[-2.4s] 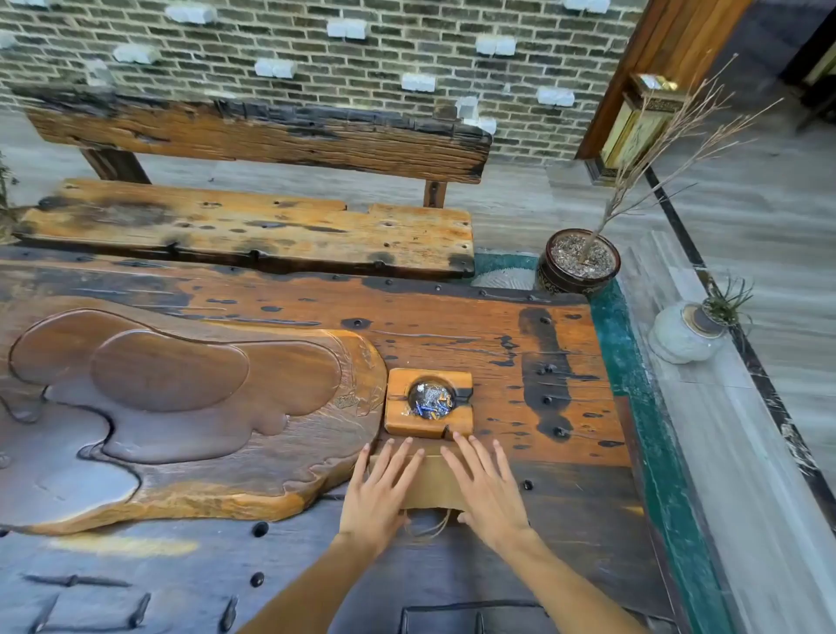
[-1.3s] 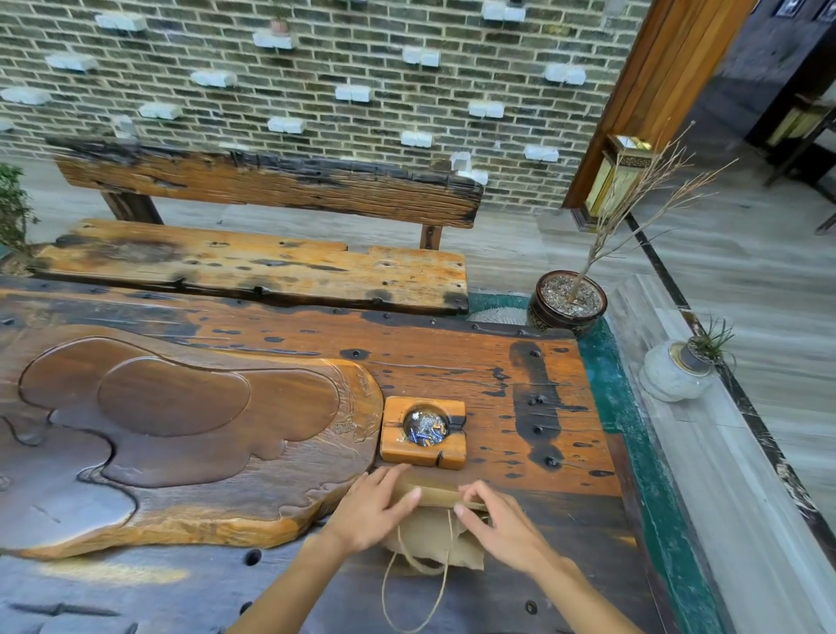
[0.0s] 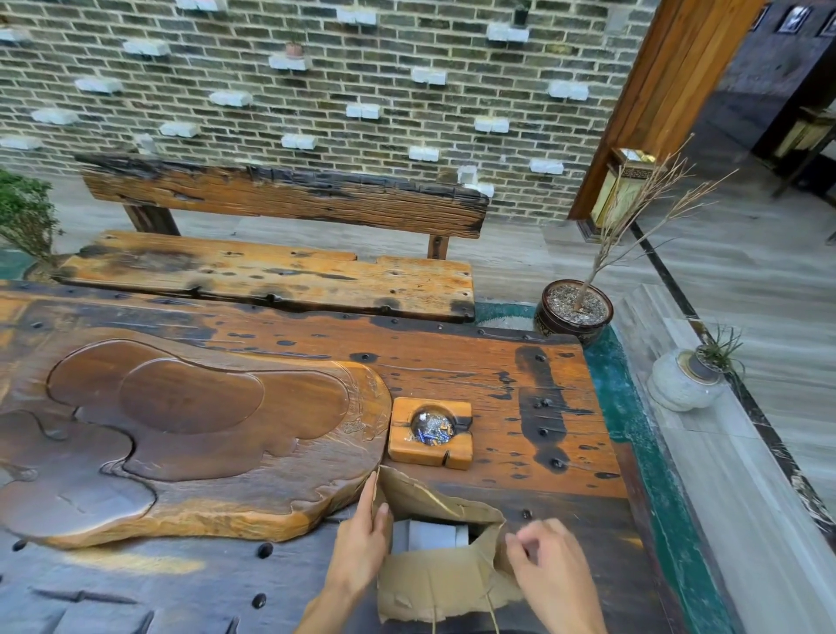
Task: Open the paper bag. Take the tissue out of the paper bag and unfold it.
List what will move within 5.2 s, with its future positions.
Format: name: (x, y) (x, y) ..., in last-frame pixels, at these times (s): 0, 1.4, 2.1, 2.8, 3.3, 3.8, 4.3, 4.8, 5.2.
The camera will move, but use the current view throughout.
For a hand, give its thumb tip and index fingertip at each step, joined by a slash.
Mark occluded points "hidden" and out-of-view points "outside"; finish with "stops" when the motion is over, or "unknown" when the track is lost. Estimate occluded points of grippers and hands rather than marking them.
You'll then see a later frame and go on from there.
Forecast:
brown paper bag: (440, 549) (453, 527) (445, 519) (450, 526) (469, 549) stops
white tissue: (431, 536) (431, 536) (424, 536) (416, 540) (448, 527) (476, 454) (460, 454) (462, 428) (468, 426)
left hand: (384, 503)/(374, 467) (379, 508)/(376, 470) (379, 510)/(372, 474) (393, 518)/(387, 487) (397, 470)/(393, 450) (453, 407)/(467, 420) (435, 391)/(453, 391) (421, 386)/(432, 391) (410, 388)/(429, 382)
right hand: (505, 537)/(511, 552) (470, 577)/(445, 535) (446, 537)/(442, 515) (433, 534)/(449, 554) (461, 504)/(491, 527) (483, 354)/(487, 380) (450, 412)/(444, 393) (486, 386)/(478, 373) (510, 390)/(491, 370)

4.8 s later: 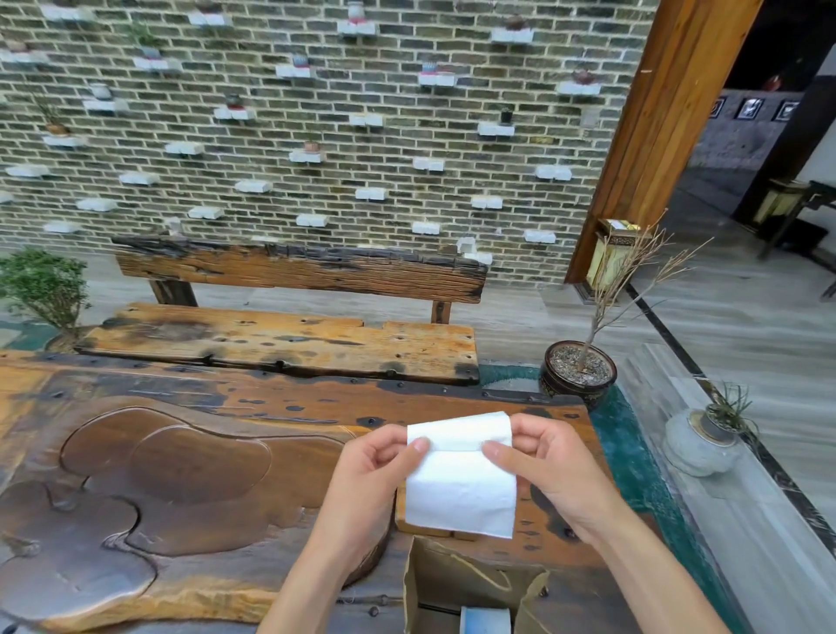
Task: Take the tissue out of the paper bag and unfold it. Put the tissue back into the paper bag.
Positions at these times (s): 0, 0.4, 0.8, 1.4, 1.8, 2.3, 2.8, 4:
brown paper bag: (473, 591) (473, 591) (473, 591) (473, 591) (473, 591) (473, 591) (473, 591) (472, 615)
white tissue: (460, 475) (465, 472) (476, 480) (463, 478) (472, 471) (461, 477) (474, 491) (546, 620)
left hand: (425, 443)/(436, 447) (416, 445)/(432, 439) (409, 450)/(433, 456) (415, 427)/(428, 419) (444, 430)/(452, 442) (436, 425)/(444, 442) (443, 436)/(455, 441) (440, 590)/(433, 543)
right hand: (484, 442)/(477, 430) (507, 445)/(489, 427) (520, 454)/(506, 470) (484, 435)/(476, 445) (490, 422)/(480, 437) (474, 433)/(461, 456) (483, 459)/(457, 457) (537, 590)/(530, 595)

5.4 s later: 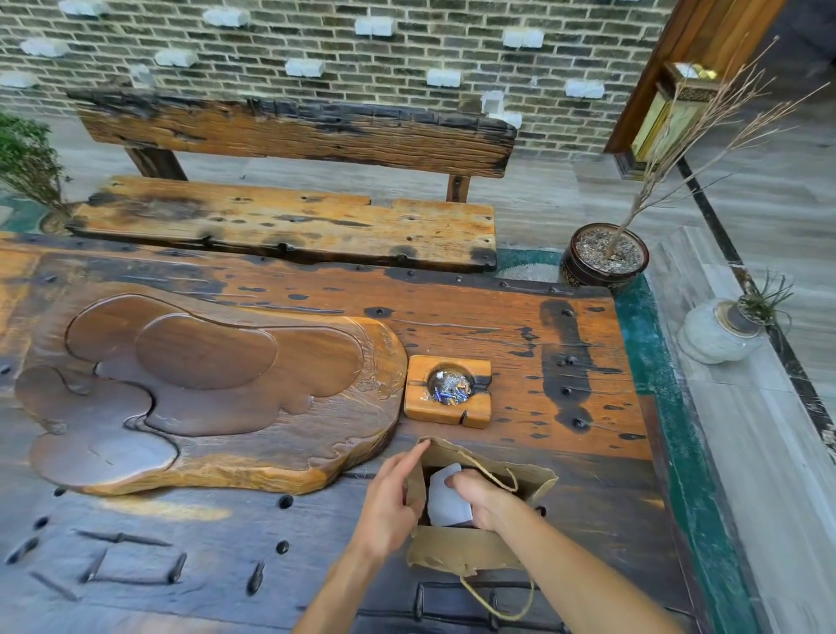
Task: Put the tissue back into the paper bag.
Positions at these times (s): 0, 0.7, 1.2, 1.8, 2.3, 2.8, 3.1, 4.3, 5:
brown paper bag: (475, 510) (475, 513) (475, 512) (476, 508) (478, 505) (487, 501) (489, 505) (500, 509) (499, 498)
right hand: (454, 488)/(444, 494) (452, 482)/(449, 497) (431, 489)/(423, 501) (452, 503)/(442, 509) (452, 503)/(464, 506) (481, 504)/(498, 498) (505, 506)/(500, 508) (518, 505)/(517, 500) (512, 503)/(518, 492)

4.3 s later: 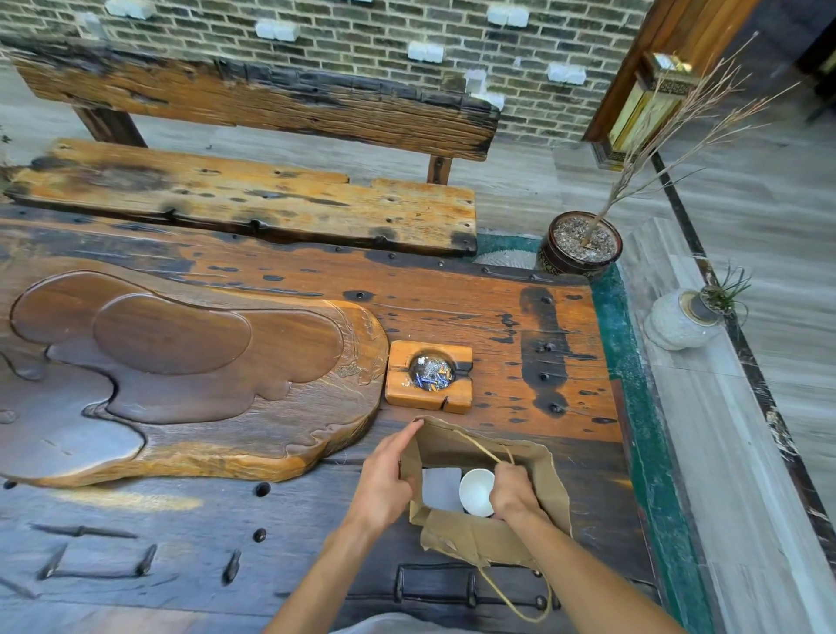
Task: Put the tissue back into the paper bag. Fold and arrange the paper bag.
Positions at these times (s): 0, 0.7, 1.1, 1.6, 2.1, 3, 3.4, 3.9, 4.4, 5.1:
brown paper bag: (483, 494) (482, 484) (482, 476) (490, 491) (483, 489) (477, 505) (465, 508) (470, 508) (471, 511) (497, 416)
blue and white paper cup: (478, 493) (483, 486) (490, 486) (499, 491) (499, 491) hidden hidden hidden hidden hidden
left hand: (399, 488)/(422, 421) (403, 481)/(422, 416) (421, 476)/(429, 415) (443, 443)/(434, 395) (396, 425)/(413, 446) (426, 492)/(431, 482) (450, 486)/(453, 479) (437, 490)/(432, 484) (422, 504)/(421, 507) (432, 364)/(412, 377)
right hand: (498, 488)/(497, 484) (492, 486)/(498, 476) (469, 477)/(492, 479) (496, 459)/(511, 481) (573, 439)/(559, 461) (521, 509)/(518, 491) (471, 490)/(484, 503) (507, 504)/(517, 508) (518, 522)/(515, 508) (568, 389)/(573, 386)

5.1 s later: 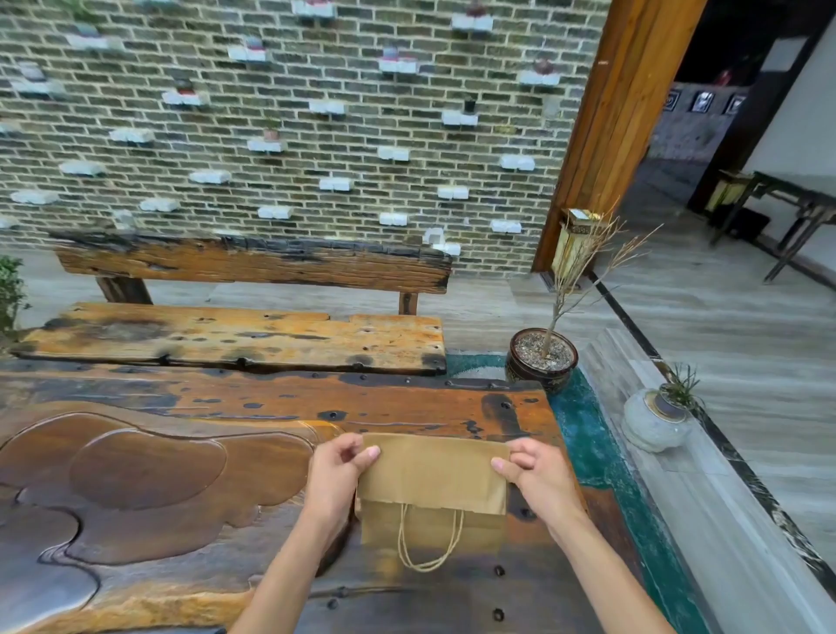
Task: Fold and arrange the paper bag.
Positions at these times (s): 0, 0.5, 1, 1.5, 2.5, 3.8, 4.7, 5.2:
brown paper bag: (432, 493) (451, 349) (476, 204) (164, 287) hidden outside outside outside
left hand: (378, 453)/(358, 463) (373, 270)/(374, 280) (345, 82)/(339, 97) outside unknown
right hand: (494, 465)/(496, 460) (537, 296)/(540, 281) (605, 117)/(625, 75) (307, 153)/(312, 115) unknown

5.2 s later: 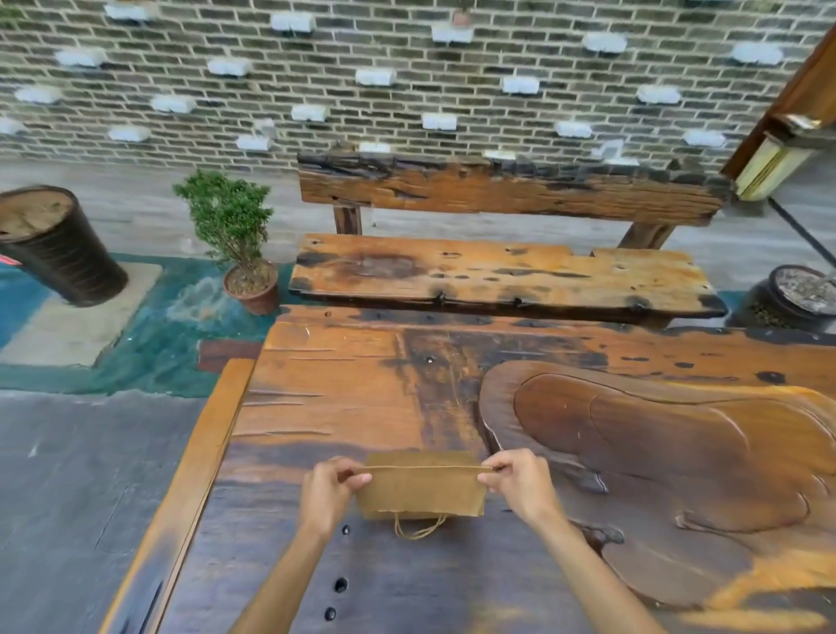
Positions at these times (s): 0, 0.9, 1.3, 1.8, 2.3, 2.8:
brown paper bag: (421, 485) (415, 525) (416, 524) (416, 523) (416, 529) (416, 537)
left hand: (367, 483)/(369, 479) (411, 512)/(409, 515) (408, 509)/(404, 508) (397, 508)/(395, 506) (373, 511)/(381, 507) (367, 517)/(373, 514)
right hand: (480, 483)/(482, 478) (431, 519)/(434, 522) (428, 509)/(447, 513) (447, 502)/(452, 506) (476, 517)/(461, 515) (472, 512)/(489, 532)

